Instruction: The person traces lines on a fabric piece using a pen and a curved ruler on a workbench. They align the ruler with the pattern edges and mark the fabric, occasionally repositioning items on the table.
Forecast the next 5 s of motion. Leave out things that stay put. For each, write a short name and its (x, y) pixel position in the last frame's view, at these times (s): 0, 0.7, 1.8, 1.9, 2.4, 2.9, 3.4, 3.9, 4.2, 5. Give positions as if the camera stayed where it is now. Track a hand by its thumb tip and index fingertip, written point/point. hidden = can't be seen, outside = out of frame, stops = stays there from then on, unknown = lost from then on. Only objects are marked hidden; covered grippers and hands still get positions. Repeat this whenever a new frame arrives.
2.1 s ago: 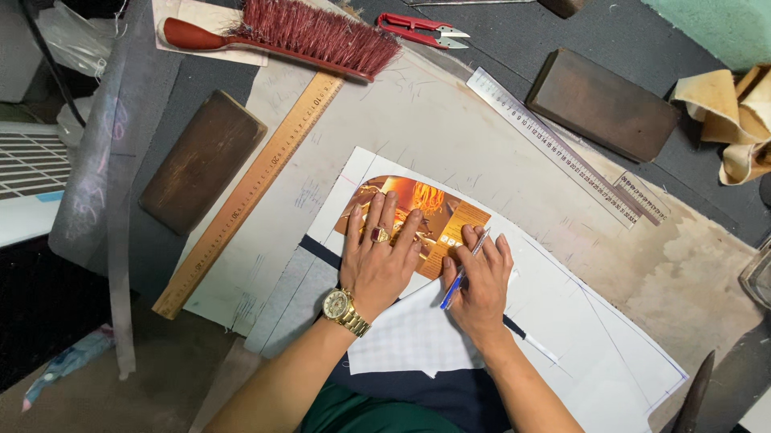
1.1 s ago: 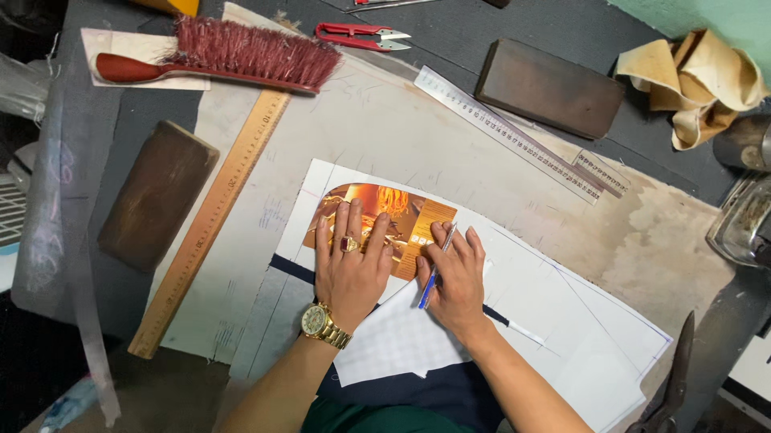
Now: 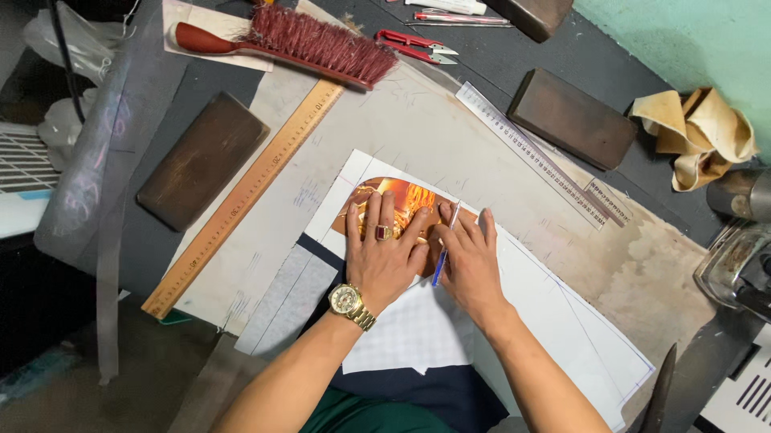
orange printed card template: (398, 220) (406, 239) (404, 237) (404, 234) (402, 225) stops
blue ballpoint pen: (446, 245) (365, 177) (361, 185) (365, 181) (410, 168) (451, 183) (449, 184) (425, 175) (422, 165) (414, 167)
right hand: (435, 246)/(436, 232) (347, 192)/(350, 192) (337, 199)/(361, 205) (345, 193)/(360, 194) (389, 181)/(393, 173) (434, 191)/(438, 187) (435, 191)/(435, 189) (410, 182)/(414, 180) (412, 180)/(421, 180) (394, 173)/(401, 179)

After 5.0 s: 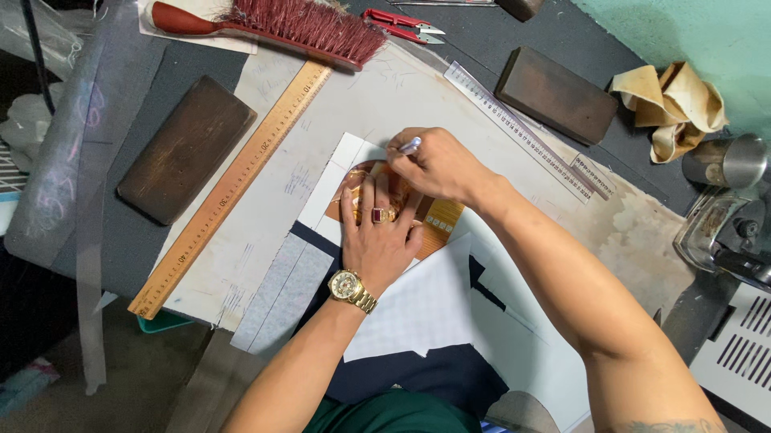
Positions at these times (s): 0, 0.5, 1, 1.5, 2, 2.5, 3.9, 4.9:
orange printed card template: (395, 206) (410, 211) (421, 209) (418, 204) (411, 211) (389, 212) hidden outside
blue ballpoint pen: (407, 147) (468, 229) (477, 181) (461, 170) (360, 152) (396, 236) (542, 176) (403, 297)
clear straight ruler: (518, 132) (518, 132) (518, 132) (518, 132) (518, 132) (518, 132) (518, 139) (344, 201)
left hand: (413, 219)/(412, 195) (418, 222)/(420, 192) (422, 230)/(438, 203) (422, 227)/(439, 200) (415, 235)/(417, 234) (345, 179)/(322, 151) (270, 199)/(274, 200) (329, 261)/(338, 239)
right hand: (387, 154)/(394, 160) (457, 227)/(454, 208) (460, 177)/(446, 173) (443, 170)/(439, 173) (340, 160)/(336, 153) (379, 239)/(381, 220) (529, 174)/(539, 170) (384, 266)/(374, 275)

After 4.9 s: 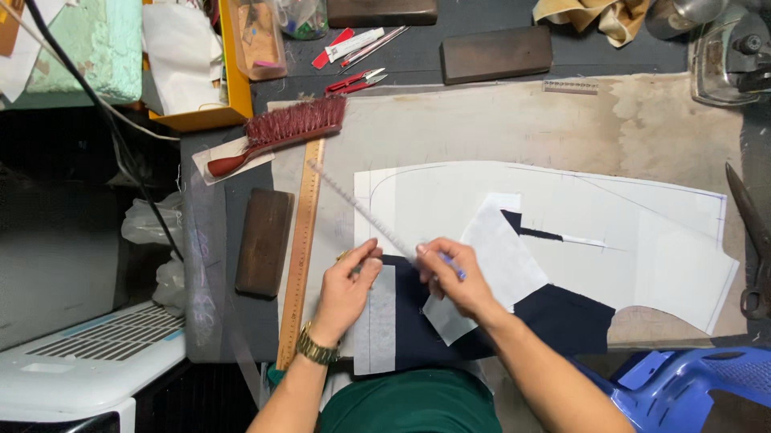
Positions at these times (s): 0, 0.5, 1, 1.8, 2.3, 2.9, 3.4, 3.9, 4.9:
blue ballpoint pen: (448, 262) (405, 273) (409, 250) (407, 228) (402, 221) (394, 214) (385, 232) (390, 212) (437, 236)
clear straight ruler: (367, 215) (360, 244) (355, 238) (356, 233) (357, 234) (357, 234) (357, 234) (357, 235) (329, 264)
left hand: (378, 261)/(378, 244) (357, 241)/(358, 252) (357, 251)/(366, 213) (357, 248)/(365, 210) (358, 247)/(365, 210) (357, 247)/(363, 211) (356, 246)/(363, 210) (357, 246)/(363, 209) (239, 318)/(226, 314)
right hand: (420, 246)/(418, 258) (389, 261)/(390, 256) (398, 240)/(398, 224) (393, 219)/(392, 218) (389, 214)/(389, 213) (380, 209)/(379, 208) (371, 226)/(368, 225) (378, 207)/(372, 206) (421, 230)/(418, 225)

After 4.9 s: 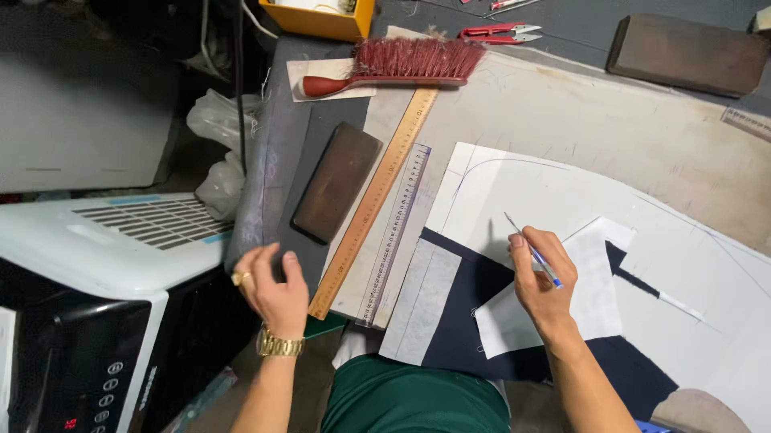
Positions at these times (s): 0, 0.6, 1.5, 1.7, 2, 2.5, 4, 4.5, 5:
blue ballpoint pen: (535, 251) (467, 276) (677, 258) (667, 257) (663, 255) (662, 256) (669, 257) stops
long translucent curved ruler: (267, 223) (370, 184) (710, 235) (703, 229) (702, 221) (701, 218) (699, 213) stops
left hand: (288, 255)/(278, 246) (400, 299)/(402, 287) (570, 232)/(570, 203) (565, 223)/(563, 190) (566, 222)/(574, 194) stops
right hand: (518, 237)/(516, 230) (443, 293)/(438, 250) (668, 248)/(667, 245) (659, 245)/(658, 243) (649, 246)/(649, 241) stops

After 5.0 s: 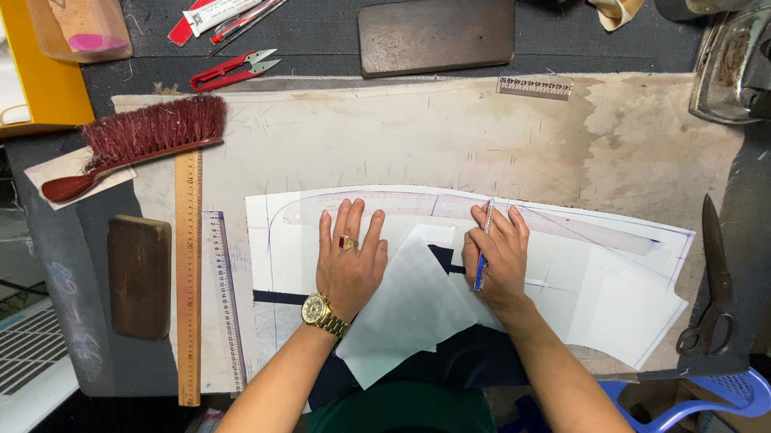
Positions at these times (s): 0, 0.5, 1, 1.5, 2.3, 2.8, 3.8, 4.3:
left hand: (381, 238)/(381, 211) (383, 237)/(383, 209) (385, 238)/(384, 211) (386, 239)/(384, 210) (385, 238)/(384, 209) (382, 239)/(381, 210) (384, 238)/(385, 209) (431, 247)/(430, 212)

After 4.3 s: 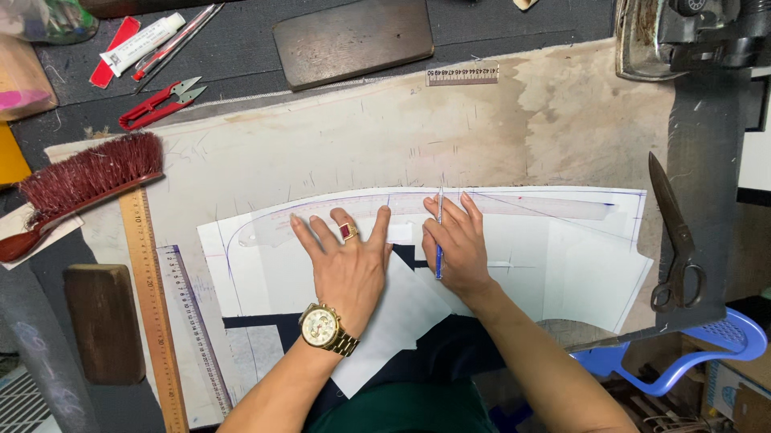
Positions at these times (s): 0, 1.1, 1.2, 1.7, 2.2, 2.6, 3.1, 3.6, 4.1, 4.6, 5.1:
blue ballpoint pen: (438, 235) (436, 196) (365, 195) (315, 191) (320, 188) (310, 191) (286, 197) (305, 193) (354, 185) (368, 189) (390, 187)
long translucent curved ruler: (428, 206) (424, 204) (422, 204) (413, 204) (405, 206) (407, 206) (401, 208) (402, 207) (403, 204) stops
left hand: (387, 246)/(381, 212) (396, 245)/(394, 209) (392, 243)/(384, 230) (385, 244)/(384, 222) (383, 240)/(385, 215) (384, 242)/(390, 212) (376, 246)/(379, 250) (380, 242)/(386, 213) (386, 244)/(387, 222) (392, 239)/(389, 212) (393, 242)/(388, 213)
right hand: (424, 228)/(422, 226) (407, 190)/(395, 188) (343, 204)/(334, 201) (297, 199)/(301, 200) (305, 205)/(316, 200) (292, 207)/(303, 203) (266, 213)/(288, 211) (281, 207)/(298, 205) (339, 201)/(350, 197) (345, 201)/(347, 198) (369, 196)/(370, 195)

